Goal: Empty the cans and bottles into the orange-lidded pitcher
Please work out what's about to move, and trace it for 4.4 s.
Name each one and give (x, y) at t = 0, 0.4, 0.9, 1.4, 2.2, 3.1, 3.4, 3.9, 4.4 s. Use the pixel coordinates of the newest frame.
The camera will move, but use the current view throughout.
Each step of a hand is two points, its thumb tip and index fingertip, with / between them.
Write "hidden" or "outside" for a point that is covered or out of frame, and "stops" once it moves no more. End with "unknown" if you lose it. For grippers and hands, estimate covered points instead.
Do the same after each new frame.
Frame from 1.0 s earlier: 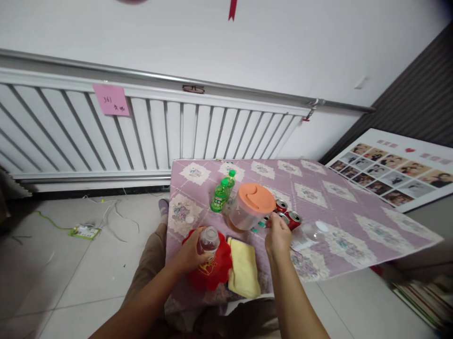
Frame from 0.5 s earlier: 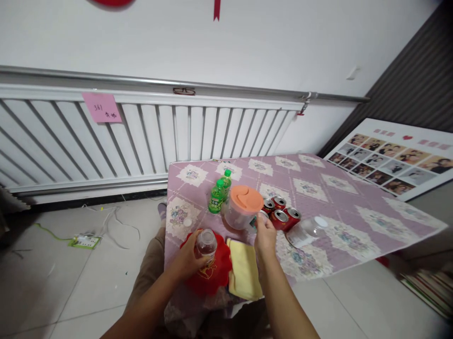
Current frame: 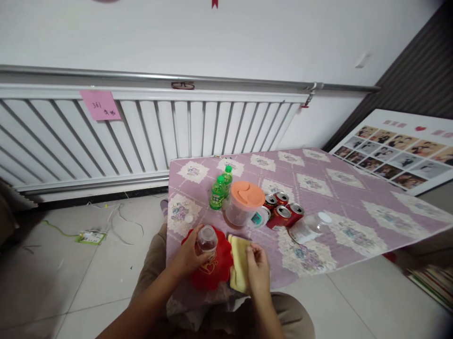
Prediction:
white bottle cap: (189, 218) (189, 218) (189, 218) (192, 234) (199, 276) (210, 228) stops
left hand: (209, 254)/(204, 226) (209, 254)/(201, 224) (182, 224)/(183, 215) (188, 224)/(190, 216) (197, 278)/(203, 262) (208, 249)/(199, 222) (211, 248)/(205, 225) stops
right hand: (248, 246)/(248, 246) (234, 252)/(233, 254) (234, 252)/(233, 253) (235, 253)/(233, 255) (207, 285)/(206, 258) (210, 234)/(204, 221) (210, 235)/(198, 223) (208, 236)/(194, 228) (208, 235)/(203, 226)

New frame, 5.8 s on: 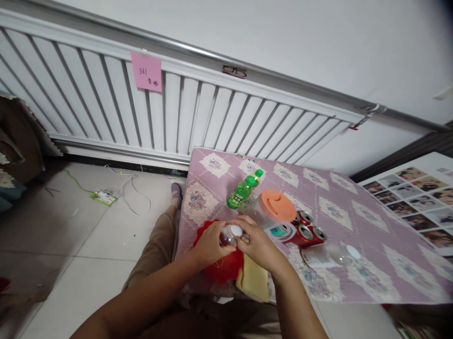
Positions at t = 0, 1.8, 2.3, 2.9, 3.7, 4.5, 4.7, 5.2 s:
clear bottle with white floral label: (226, 237) (227, 237) (228, 238) (229, 240) (232, 248) (238, 256) (241, 256) (263, 269)
folded yellow cloth: (254, 278) (254, 278) (254, 278) (254, 278) (258, 272) (274, 276) (260, 262) (242, 293)
left hand: (231, 248)/(230, 227) (231, 247)/(230, 226) (229, 246)/(231, 226) (229, 248)/(232, 227) (230, 252)/(229, 224) (236, 257)/(233, 231) (242, 263)/(237, 233) (253, 272)/(242, 235)
right hand: (240, 238)/(225, 224) (232, 235)/(233, 223) (232, 235)/(235, 221) (232, 235)/(234, 223) (268, 275)/(269, 267) (269, 280)/(270, 268) (250, 278)/(260, 248) (249, 275)/(243, 257)

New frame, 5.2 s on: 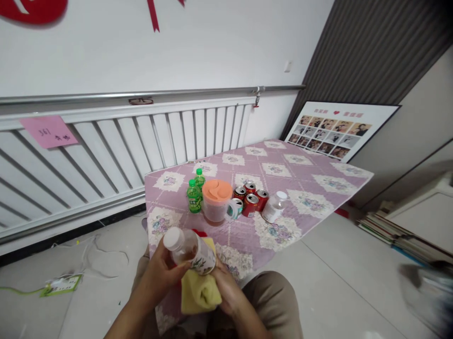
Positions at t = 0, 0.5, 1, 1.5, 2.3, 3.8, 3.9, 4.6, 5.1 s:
clear bottle with white floral label: (192, 251) (189, 247) (177, 248) (186, 254) (234, 255) (263, 215) stops
white bottle cap: (173, 238) (171, 233) (160, 234) (174, 239) (240, 241) (269, 202) stops
folded yellow cloth: (200, 282) (210, 293) (241, 256) (235, 254) stops
left hand: (191, 259)/(183, 233) (187, 251)/(178, 235) (179, 249)/(168, 233) (187, 257)/(176, 237) (220, 276)/(209, 243) (205, 278)/(204, 263) (201, 280)/(201, 264) (178, 303)/(180, 281) (184, 227)/(179, 212)
right hand: (202, 264)/(199, 250) (216, 279)/(208, 261) (242, 259)/(240, 237) (214, 271)/(216, 246) (230, 269)/(238, 242) (256, 223)/(265, 219) (256, 225)/(266, 220) (259, 234)/(259, 238) (256, 240)/(255, 239)

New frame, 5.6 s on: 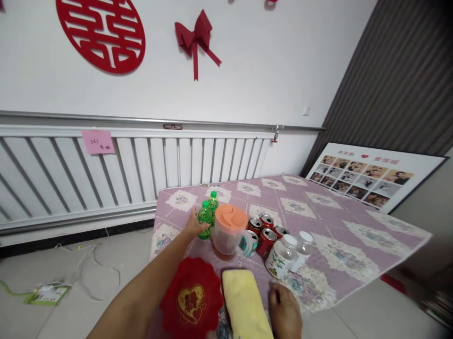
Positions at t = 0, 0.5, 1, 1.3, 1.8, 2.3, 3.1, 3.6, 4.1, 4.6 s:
green plastic bottle: (205, 220) (197, 239) (185, 267) (184, 283) (185, 281) stops
green bottle cap: (205, 204) (195, 217) (180, 236) (183, 260) (185, 262) (180, 262) (177, 263) (177, 263) (177, 264) (179, 260)
right hand: (271, 289)/(269, 287) (270, 287)/(268, 287) (267, 289)/(265, 288) (266, 289)/(266, 287) (191, 265)/(201, 249) (177, 262)/(190, 256) (180, 266)/(184, 254) (180, 267)/(183, 254) (180, 267)/(184, 253) (183, 260)/(187, 250)

